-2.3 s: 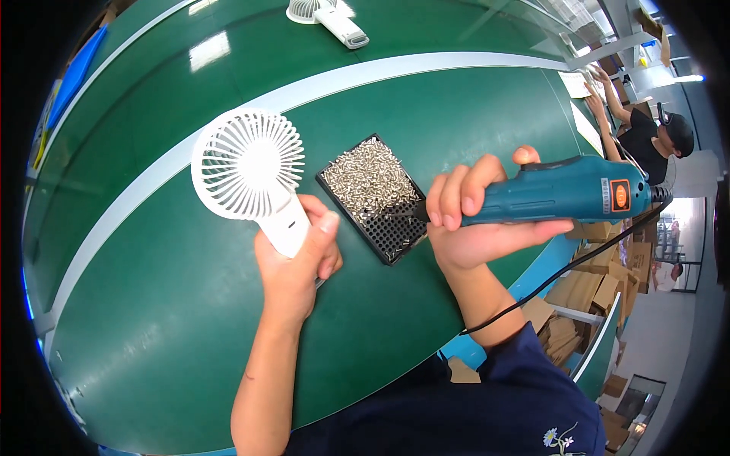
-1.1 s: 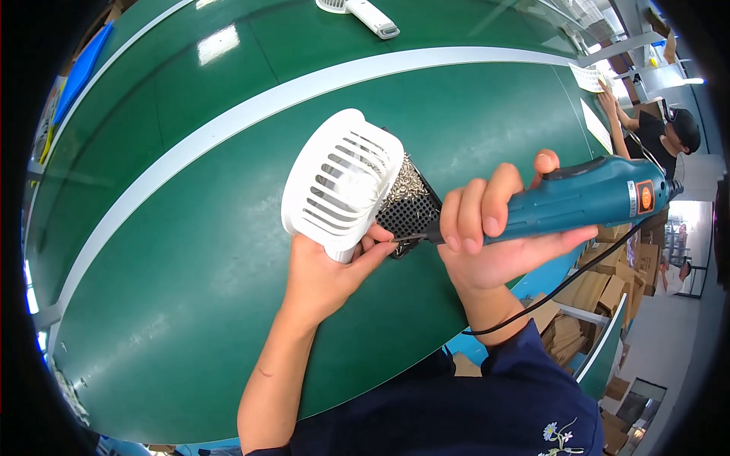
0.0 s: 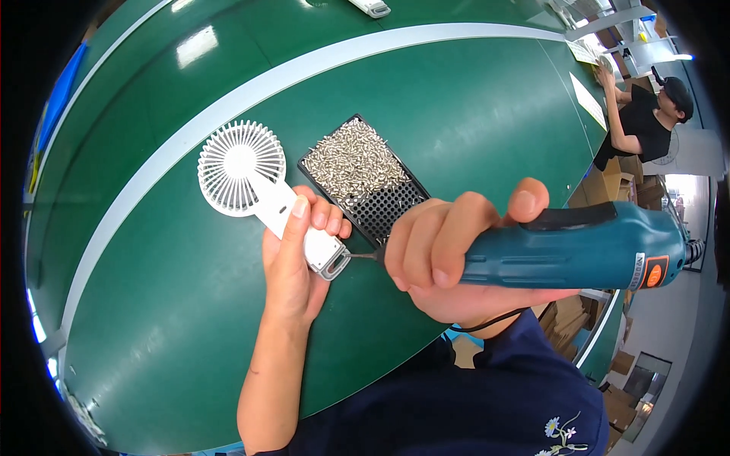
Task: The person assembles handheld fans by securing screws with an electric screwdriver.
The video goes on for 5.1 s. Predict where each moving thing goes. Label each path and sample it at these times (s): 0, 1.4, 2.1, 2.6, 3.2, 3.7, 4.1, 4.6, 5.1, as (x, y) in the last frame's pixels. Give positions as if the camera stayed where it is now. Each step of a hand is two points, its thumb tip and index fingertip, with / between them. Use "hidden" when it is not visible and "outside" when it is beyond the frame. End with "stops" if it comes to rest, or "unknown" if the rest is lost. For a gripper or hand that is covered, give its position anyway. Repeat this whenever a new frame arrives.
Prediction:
teal electric screwdriver: (547, 251) (539, 277) (541, 220) (531, 191) (520, 172) (551, 181) (561, 326) (510, 286) (479, 343)
white handheld fan: (265, 196) (265, 199) (254, 198) (314, 193) (306, 182) (311, 172) (261, 193) (262, 197) (266, 199)
left hand: (301, 196)/(314, 202) (300, 200)/(310, 210) (305, 208)/(306, 210) (382, 238)/(365, 210) (380, 209)/(364, 201) (380, 195)/(379, 188) (295, 187)/(306, 194) (300, 193)/(311, 195) (298, 192)/(315, 200)
right hand: (585, 285)/(534, 192) (564, 323)/(526, 217) (566, 274)/(497, 154) (575, 205)/(521, 136) (556, 182)/(502, 131) (585, 210)/(535, 134) (596, 357)/(566, 240) (569, 330)/(452, 206) (527, 368)/(412, 287)

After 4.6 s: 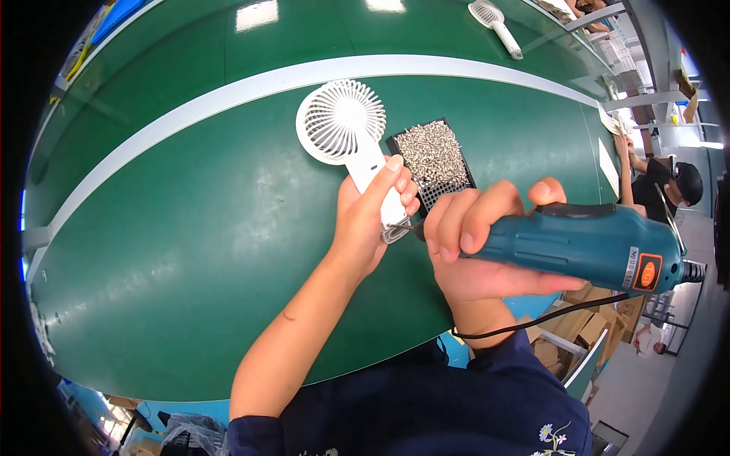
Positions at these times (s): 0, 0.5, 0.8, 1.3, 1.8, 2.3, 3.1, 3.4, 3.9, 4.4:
teal electric screwdriver: (559, 243) (549, 265) (564, 224) (555, 187) (530, 159) (426, 156) (460, 162) (433, 152) (670, 375) (664, 382)
white handheld fan: (358, 152) (360, 154) (359, 152) (363, 146) (300, 134) (328, 92) (353, 96) (332, 82) (239, 83) (313, 79)
left hand: (397, 158)/(399, 165) (396, 158)/(400, 171) (376, 167)/(394, 161) (379, 161)/(396, 147) (304, 136)/(333, 128) (338, 88)/(371, 99) (374, 88)/(391, 102) (349, 78)/(367, 88) (274, 74)/(339, 88) (371, 99)/(431, 139)
right hand: (586, 295)/(545, 177) (568, 300)/(524, 212) (597, 259)/(582, 181) (579, 214)/(544, 148) (559, 189)/(489, 133) (378, 193)/(385, 155) (399, 186)/(419, 161) (400, 173)/(393, 156) unknown

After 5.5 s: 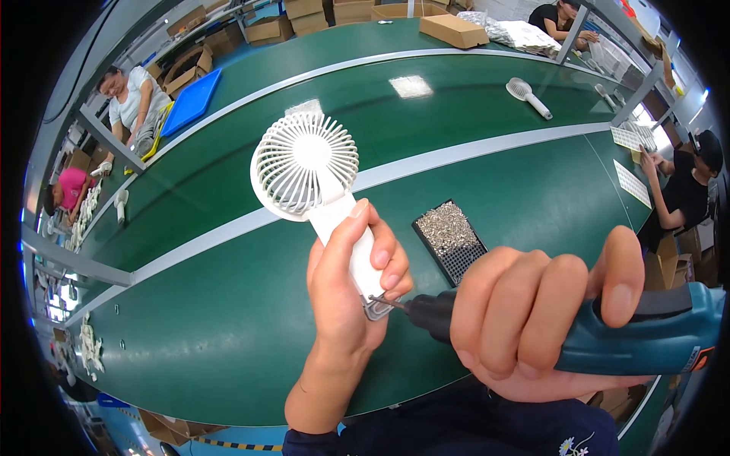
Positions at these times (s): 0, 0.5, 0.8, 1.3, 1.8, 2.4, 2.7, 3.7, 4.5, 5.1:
teal electric screwdriver: (582, 331) (577, 324) (589, 322) (596, 324) (591, 323) (585, 317) (581, 312) (613, 293) (479, 230) (487, 244)
white handheld fan: (327, 205) (324, 206) (325, 206) (325, 207) (324, 206) (320, 205) (332, 196) (353, 182) (345, 111) (345, 111)
white handheld fan: (121, 203) (121, 203) (121, 203) (121, 203) (121, 203) (121, 203) (121, 203) (121, 203) (121, 203) (139, 158)
right hand: (664, 354)/(612, 291) (660, 350)/(604, 285) (675, 337)/(633, 273) (662, 364)/(634, 277) (658, 366)/(611, 281) (640, 339)/(600, 281) (612, 328)/(594, 277) (669, 318)/(646, 257) (561, 240)/(504, 188) (534, 267)/(461, 224)

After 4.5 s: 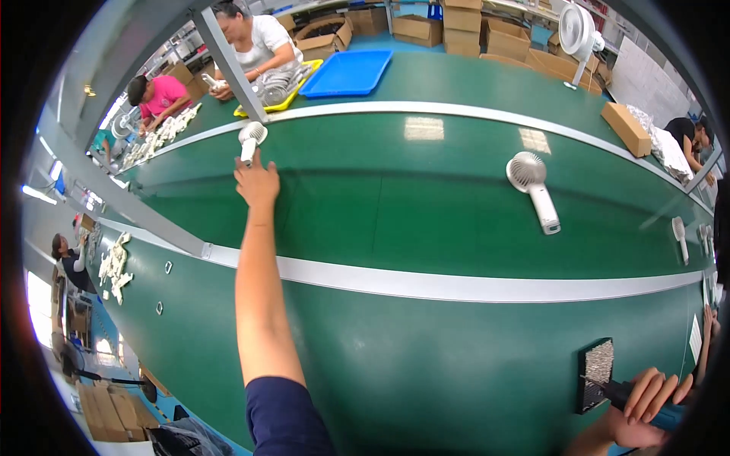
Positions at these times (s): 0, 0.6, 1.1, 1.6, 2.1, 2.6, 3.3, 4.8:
teal electric screwdriver: (650, 407) hidden (675, 393) (670, 369) (661, 376) (661, 382) (651, 420) (641, 390)
white handheld fan: (250, 141) (260, 173) (543, 360) (624, 376) (640, 359) (645, 352) (543, 402) (533, 399)
left hand: (271, 165)/(255, 150) (237, 186)/(235, 176) (366, 326)/(343, 280) (510, 370)/(490, 352) (541, 333)/(512, 340) (562, 338)/(548, 323) (557, 425)/(553, 406) (556, 428)/(554, 418)

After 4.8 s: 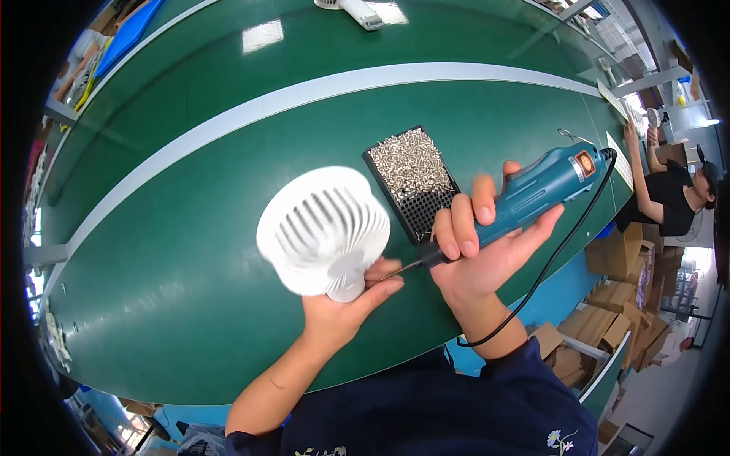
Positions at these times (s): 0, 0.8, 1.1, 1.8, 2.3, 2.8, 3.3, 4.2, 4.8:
teal electric screwdriver: (519, 199) (516, 325) (502, 339) (566, 223) (564, 210) (538, 236) (533, 213) (513, 332) (497, 352)
white handheld fan: (331, 245) (294, 224) (293, 224) (293, 222) (290, 225) (342, 235) (367, 250) (312, 221) (310, 229)
left hand: (391, 281)/(381, 265) (335, 238)/(342, 229) unknown
right hand: (561, 205)/(512, 158) (538, 335)/(502, 295) (487, 332)/(469, 299) (595, 266)/(570, 174) (592, 250)/(560, 160) (590, 258)/(549, 184) (588, 229)/(523, 165) (551, 354)/(514, 301) (510, 360)/(470, 330)

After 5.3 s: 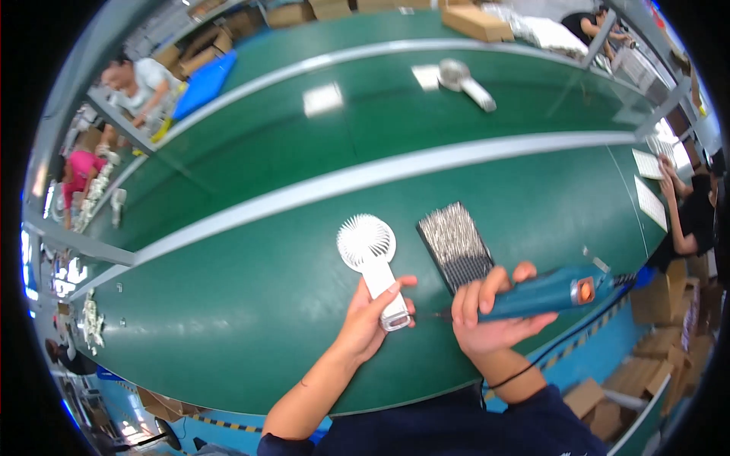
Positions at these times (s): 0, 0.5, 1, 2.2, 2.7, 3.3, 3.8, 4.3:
teal electric screwdriver: (530, 296) (496, 297) (470, 317) (448, 260) (452, 270) (421, 270) (436, 259) (571, 239)
white handheld fan: (374, 264) (369, 96) stops
white handheld fan: (117, 205) (117, 205) (117, 205) (117, 205) (123, 197) (118, 213) (280, 205) (409, 250)
left hand: (395, 283)/(392, 270) (392, 207)/(384, 192) (299, 242)/(295, 235) (139, 213)/(129, 215) (143, 209)/(136, 214) (136, 219)/(128, 223) (269, 250)/(276, 230) (405, 273)/(410, 266)
right hand: (560, 316)/(521, 271) (520, 320)/(477, 277) (477, 347)/(451, 291) (456, 266)/(439, 261) (458, 273)/(449, 263) (423, 280)/(414, 268) (446, 279)/(413, 248) (593, 265)/(540, 217)

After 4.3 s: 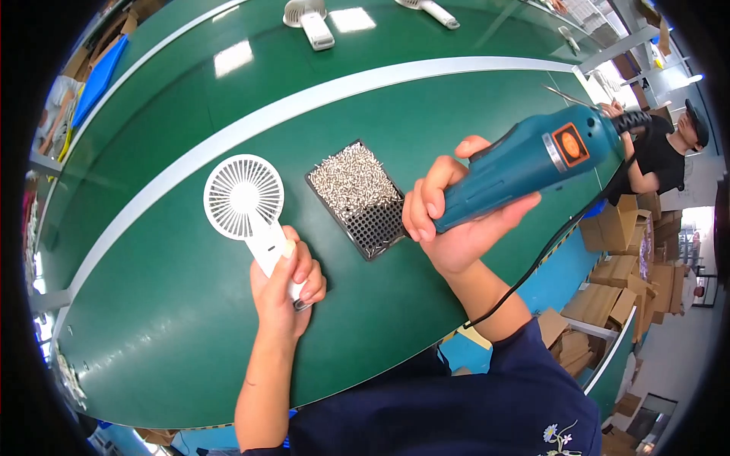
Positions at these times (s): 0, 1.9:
teal electric screwdriver: (513, 171) (493, 298)
white handheld fan: (259, 226) (291, 237)
left hand: (290, 244)/(297, 232) (316, 246)/(337, 252)
right hand: (550, 207)/(462, 142) (536, 296)/(504, 258)

